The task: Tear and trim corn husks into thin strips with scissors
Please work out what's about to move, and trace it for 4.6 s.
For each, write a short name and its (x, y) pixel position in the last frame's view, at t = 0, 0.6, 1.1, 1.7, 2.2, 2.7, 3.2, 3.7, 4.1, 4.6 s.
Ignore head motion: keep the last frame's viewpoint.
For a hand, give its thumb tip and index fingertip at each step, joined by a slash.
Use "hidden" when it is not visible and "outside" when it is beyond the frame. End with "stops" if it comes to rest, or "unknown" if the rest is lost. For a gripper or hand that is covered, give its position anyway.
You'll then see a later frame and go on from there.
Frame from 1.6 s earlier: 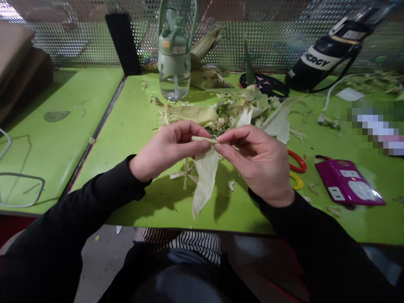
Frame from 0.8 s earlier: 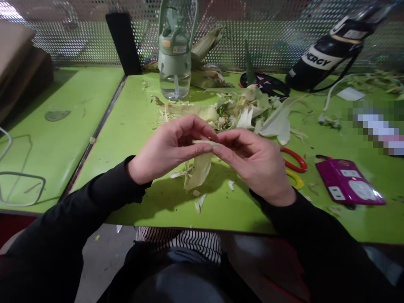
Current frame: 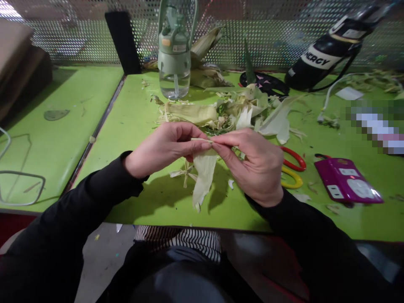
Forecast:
pale rolled corn husk: (205, 166) (206, 167) (206, 165) (202, 165) (204, 159) (206, 165) (205, 162) (204, 162) (204, 159) (204, 153)
left hand: (223, 144)/(208, 147) (223, 142)/(207, 144) (222, 146)/(208, 143) (215, 145)/(207, 142) (216, 144)/(207, 140) (220, 147)/(210, 145) (214, 146)/(205, 142) (212, 145)/(207, 142) (214, 146)/(212, 138) (214, 144)/(205, 142)
right hand: (214, 145)/(208, 143) (211, 147)/(208, 145) (212, 146)/(215, 141) (210, 149)/(215, 147) (211, 146)/(214, 141) (211, 146)/(215, 146) (209, 146)/(214, 143) (208, 147)/(214, 142) (210, 144)/(215, 141) (212, 144)/(215, 138)

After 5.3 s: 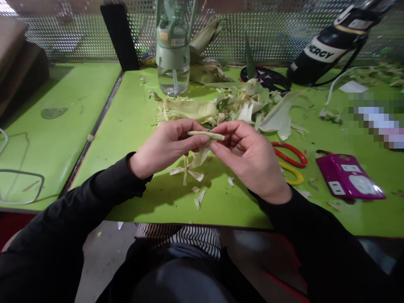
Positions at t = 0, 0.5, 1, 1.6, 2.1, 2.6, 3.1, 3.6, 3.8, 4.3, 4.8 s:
pale rolled corn husk: (203, 151) (202, 148) (209, 143) (203, 142) (189, 139) (199, 155) (202, 158) (205, 167) (207, 166) (204, 153) (208, 134)
left hand: (217, 137)/(206, 142) (218, 127)/(204, 134) (216, 132)/(210, 133) (203, 123)/(203, 129) (197, 117)/(192, 125) (208, 130)/(199, 137) (213, 130)/(202, 138) (225, 141)/(211, 149) (233, 139)/(212, 154) (214, 138)/(219, 135) (230, 136)/(219, 143)
right hand: (206, 143)/(211, 133) (199, 149)/(206, 156) (195, 153)/(208, 170) (193, 160)/(207, 174) (214, 133)/(216, 150) (205, 142)/(213, 156) (209, 144)/(217, 151) (218, 138)/(216, 131) (223, 139)/(217, 133) (220, 140)/(216, 134) (220, 143)/(218, 135)

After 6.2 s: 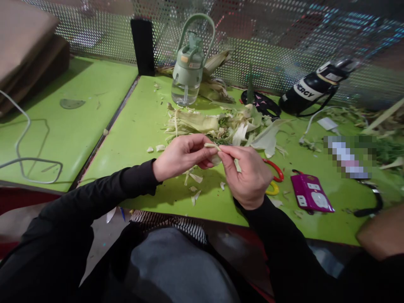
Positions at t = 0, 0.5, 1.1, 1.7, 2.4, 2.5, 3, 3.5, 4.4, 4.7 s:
left hand: (222, 152)/(214, 154) (226, 152)/(213, 158) (224, 151)/(214, 160) (224, 155)/(216, 158) (219, 151)/(214, 159) (221, 155)/(212, 160) (219, 151)/(217, 152) (217, 152)/(215, 154) (215, 152)/(215, 152) (213, 150)/(212, 155)

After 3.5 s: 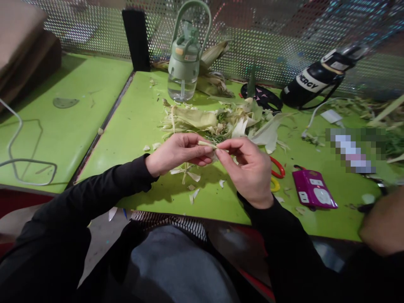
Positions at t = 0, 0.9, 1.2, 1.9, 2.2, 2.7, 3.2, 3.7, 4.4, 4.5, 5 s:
pale rolled corn husk: (211, 150) (209, 148) (209, 151) (209, 151) (210, 150) (205, 164) (206, 149) (205, 155) (203, 174) (203, 175) (209, 171)
left hand: (214, 149)/(213, 151) (212, 149)/(212, 149) (211, 147)/(209, 152) (211, 149)/(210, 151) (212, 150)/(212, 151) (209, 150)/(210, 154) (212, 151)/(209, 150) (211, 154)/(208, 148) (201, 173)/(197, 169) (200, 174)/(197, 170) (204, 169)/(201, 164)
right hand: (217, 150)/(217, 147) (212, 152)/(212, 147) (215, 151)/(212, 149) (212, 152)/(212, 147) (214, 152)/(215, 149) (216, 157)/(207, 154) (210, 153)/(212, 148) (211, 150)/(212, 150) (204, 165)/(198, 165) (204, 166)/(198, 166) (203, 164)/(202, 157)

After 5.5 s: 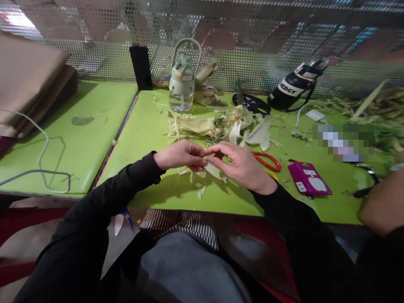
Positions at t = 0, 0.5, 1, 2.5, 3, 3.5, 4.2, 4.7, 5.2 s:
pale rolled corn husk: (210, 166) (207, 149) (205, 148) (203, 151) (209, 161) (208, 162) (205, 148) (205, 149) (207, 158)
left hand: (207, 163)/(206, 163) (210, 148)/(205, 147) (204, 143)/(202, 142) (197, 147)/(197, 152) (199, 156)/(199, 158) (204, 156)/(204, 158) (203, 150)/(200, 150) (200, 148)/(200, 149) (204, 152)/(204, 158)

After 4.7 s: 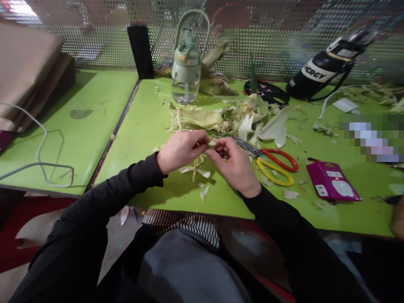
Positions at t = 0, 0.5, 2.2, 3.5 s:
pale rolled corn husk: (210, 146) (212, 157) (206, 122) (200, 111)
scissors with red and yellow handles: (263, 157) (263, 157) (262, 155) (222, 157)
left hand: (204, 145)/(205, 145) (209, 150)/(209, 157) (199, 123)/(195, 123) (195, 112)/(190, 112)
right hand: (205, 151)/(212, 149) (211, 148)/(214, 146) (276, 166)/(277, 162) (213, 162)/(214, 163)

